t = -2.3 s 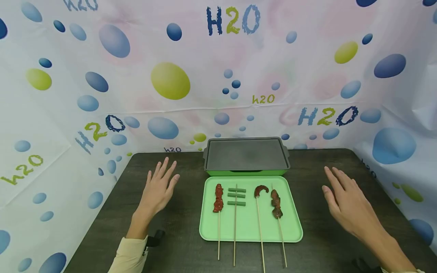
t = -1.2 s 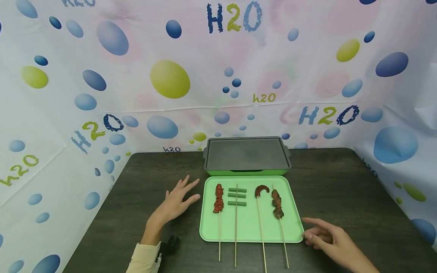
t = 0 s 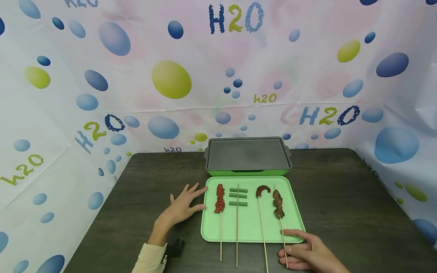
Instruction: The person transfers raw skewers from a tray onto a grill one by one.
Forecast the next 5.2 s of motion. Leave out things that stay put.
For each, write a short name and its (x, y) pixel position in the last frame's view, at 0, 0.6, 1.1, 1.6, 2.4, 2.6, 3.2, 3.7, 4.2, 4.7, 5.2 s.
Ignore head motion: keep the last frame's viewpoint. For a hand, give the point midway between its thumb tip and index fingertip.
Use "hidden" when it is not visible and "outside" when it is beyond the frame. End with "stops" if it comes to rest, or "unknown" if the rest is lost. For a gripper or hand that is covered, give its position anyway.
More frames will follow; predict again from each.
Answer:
brown meat skewer: (279, 212) (279, 213) (276, 206) (259, 190) (227, 169) (223, 164) (218, 155) stops
right hand: (283, 242) (283, 242) (281, 237) (264, 221) (229, 195) (223, 188) (217, 176) (218, 176) (220, 178) (234, 185) (259, 202)

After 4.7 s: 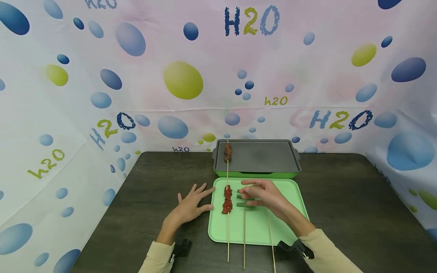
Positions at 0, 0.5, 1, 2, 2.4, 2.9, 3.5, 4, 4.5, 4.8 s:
curved octopus tentacle skewer: (270, 226) (270, 226) (270, 226) (267, 198) (268, 197) (269, 185) (254, 171) (247, 155) (242, 146) (242, 146)
right hand: (244, 187) (269, 204) (282, 228) (270, 248) (271, 246) (272, 237) (258, 216) (248, 196) (243, 181) (243, 178)

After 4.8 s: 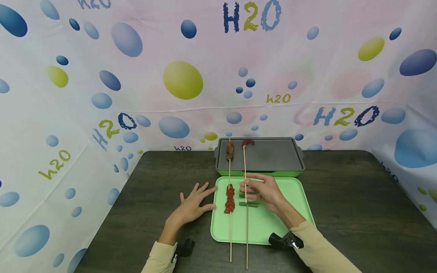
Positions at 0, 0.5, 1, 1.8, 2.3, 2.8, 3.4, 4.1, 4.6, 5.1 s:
green bean skewer: (248, 205) (248, 205) (248, 205) (248, 205) (248, 205) (248, 205) (249, 204) (261, 199) (278, 180) (271, 164)
right hand: (245, 178) (246, 177) (252, 186) (265, 225) (262, 239) (252, 240) (251, 238) (263, 238) (279, 221) (276, 199)

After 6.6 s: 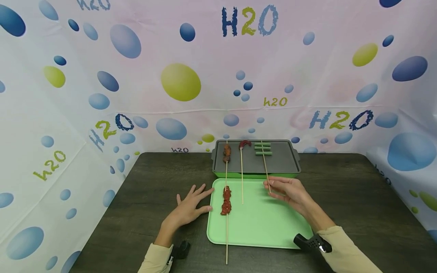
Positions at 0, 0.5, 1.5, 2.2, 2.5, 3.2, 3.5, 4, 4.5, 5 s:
red meat skewer: (227, 208) (227, 208) (227, 208) (227, 208) (227, 208) (228, 206) (230, 203) (235, 194) (254, 170) (270, 158)
right hand: (269, 180) (275, 186) (264, 229) (242, 235) (234, 234) (229, 235) (229, 236) (234, 229) (255, 205) (276, 188)

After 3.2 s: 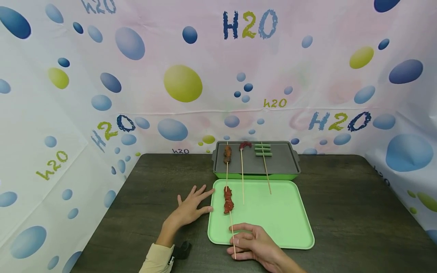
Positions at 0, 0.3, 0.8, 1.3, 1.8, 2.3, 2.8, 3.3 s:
red meat skewer: (229, 206) (231, 203) (236, 194) (254, 170) (270, 159) (279, 155) (282, 155) hidden
right hand: (230, 235) (230, 236) (235, 228) (256, 204) (276, 188) (284, 180) (287, 178) unknown

